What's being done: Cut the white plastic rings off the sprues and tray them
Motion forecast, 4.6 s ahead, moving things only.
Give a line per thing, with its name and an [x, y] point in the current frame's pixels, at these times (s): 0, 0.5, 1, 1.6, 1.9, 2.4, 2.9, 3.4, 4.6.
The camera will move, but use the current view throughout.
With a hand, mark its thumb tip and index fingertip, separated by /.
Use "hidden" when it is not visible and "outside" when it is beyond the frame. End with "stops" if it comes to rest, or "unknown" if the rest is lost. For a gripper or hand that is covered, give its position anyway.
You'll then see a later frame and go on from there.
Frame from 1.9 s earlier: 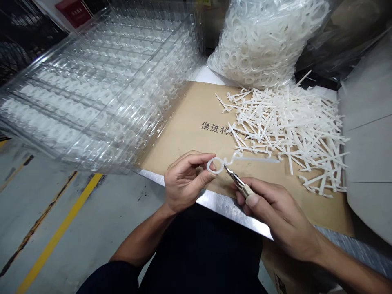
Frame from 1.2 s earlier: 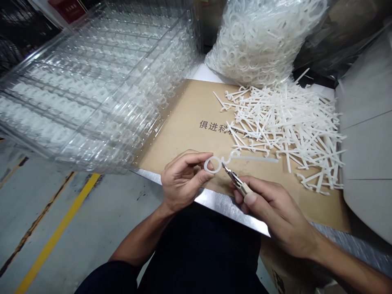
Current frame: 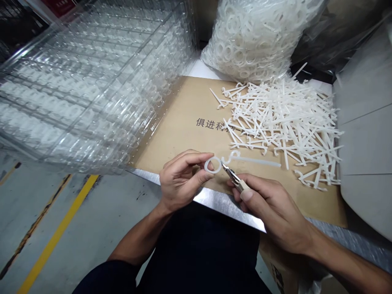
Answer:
metal cutters with cream handles: [237, 181] [236, 177] [245, 161] [223, 178] [222, 179] [235, 185] [228, 177] [236, 163] [242, 173]
white plastic ring: [213, 165] [216, 166] [219, 140] hidden hidden hidden hidden hidden hidden
white plastic ring: hidden hidden hidden hidden hidden [351, 168] outside [200, 141] [215, 155]
left hand: [214, 173]/[213, 155] [215, 173]/[214, 156] [222, 147]/[219, 127] outside outside [355, 157]/[342, 162] outside [204, 144]/[203, 135] [219, 162]/[216, 149]
right hand: [238, 184]/[233, 197] [238, 180]/[241, 201] [247, 167]/[247, 183] [226, 191]/[229, 177] [227, 197]/[229, 175] [227, 204]/[237, 186] [229, 200]/[231, 172] [235, 175]/[242, 159] [243, 180]/[242, 190]

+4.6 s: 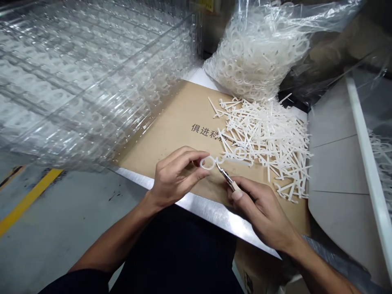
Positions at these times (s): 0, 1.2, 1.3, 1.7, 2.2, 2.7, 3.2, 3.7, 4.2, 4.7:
left hand: [211, 170]/[210, 157] [213, 174]/[211, 160] [213, 174]/[211, 160] [213, 175]/[212, 160] [215, 176]/[213, 161] [215, 176]/[210, 161] [215, 178]/[211, 162] stops

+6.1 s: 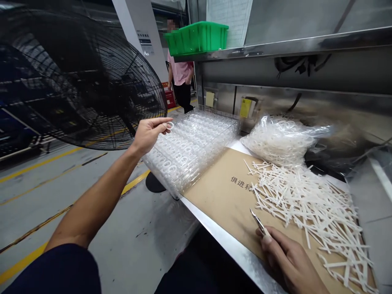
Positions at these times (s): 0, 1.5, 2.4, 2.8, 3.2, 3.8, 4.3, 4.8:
metal cutters with cream handles: [262, 228] [264, 231] [238, 256] stops
white plastic ring: hidden hidden hidden [274, 197] [242, 195] [239, 198] [237, 195] [227, 209]
right hand: [262, 235]/[262, 250] [260, 237]/[259, 249] [240, 271]/[244, 252] [241, 270]/[246, 253] [241, 270]/[245, 252] [241, 270]/[244, 251] [242, 268]/[245, 250] [241, 268]/[244, 248]

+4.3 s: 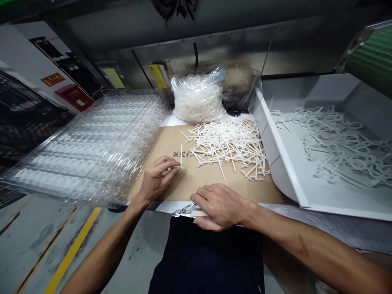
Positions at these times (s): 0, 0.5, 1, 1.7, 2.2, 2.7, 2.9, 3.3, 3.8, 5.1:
metal cutters with cream handles: [190, 212] [191, 211] [193, 212] [194, 211] [200, 185] [201, 182] [202, 181] [203, 182] [203, 182] [202, 178]
white plastic ring: [176, 167] [175, 184] [172, 180] [169, 178] [175, 174] [182, 176] stops
left hand: [177, 169]/[180, 168] [174, 191]/[181, 178] [173, 186]/[177, 171] [170, 181]/[171, 171] [178, 176]/[177, 169] [186, 177]/[184, 170] [187, 178]/[184, 167] [187, 178]/[183, 170] [187, 179]/[183, 172] [188, 182]/[182, 172]
right hand: [194, 220]/[197, 204] [194, 219]/[197, 203] [197, 218]/[196, 203] [197, 216]/[195, 202] [200, 188]/[198, 190] [200, 185]/[204, 193] [201, 184]/[207, 196] [202, 184]/[206, 195] [201, 184]/[205, 196] [202, 180]/[212, 193]

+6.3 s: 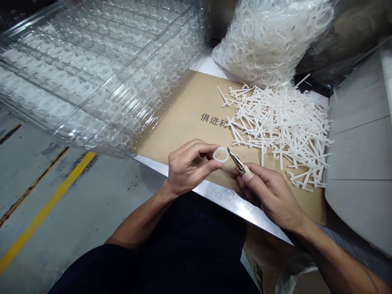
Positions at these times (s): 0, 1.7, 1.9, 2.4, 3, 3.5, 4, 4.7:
metal cutters with cream handles: [239, 165] [238, 165] [236, 165] [221, 175] [229, 174] [228, 171] [227, 172] [229, 169]
white plastic ring: [221, 154] [50, 17] hidden hidden hidden hidden hidden hidden
white plastic ring: hidden hidden hidden hidden hidden hidden [335, 129] outside
left hand: [226, 164]/[221, 150] [64, 27]/[60, 26] [40, 5]/[44, 5] outside [356, 120]/[354, 116] [342, 128]/[346, 118] [330, 135]/[329, 127] outside
right hand: [241, 170]/[244, 187] [241, 172]/[237, 186] [236, 170]/[232, 182] [221, 189]/[227, 175] [231, 191]/[229, 166] [225, 186]/[228, 167] [226, 186]/[231, 167] [233, 184]/[236, 166]

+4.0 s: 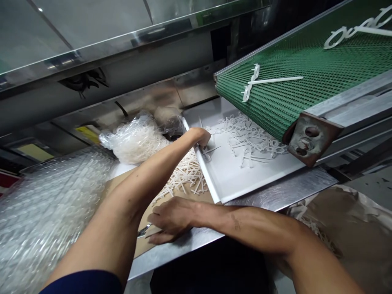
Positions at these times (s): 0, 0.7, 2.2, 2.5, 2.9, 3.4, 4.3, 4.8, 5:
metal cutters with cream handles: [148, 231] [146, 228] [150, 223] [150, 221] stops
white plastic ring: [204, 148] [191, 139] [122, 221] [126, 223] stops
left hand: [204, 152]/[203, 148] [193, 144]/[189, 144] [127, 224]/[122, 217] [134, 225]/[125, 220] [134, 226]/[125, 219] [134, 227]/[126, 219] stops
right hand: [146, 244]/[155, 223] [149, 238]/[158, 219] [150, 229]/[148, 224] [148, 227]/[154, 231] [148, 226]/[156, 229] [149, 226]/[156, 230] [149, 224]/[158, 232] stops

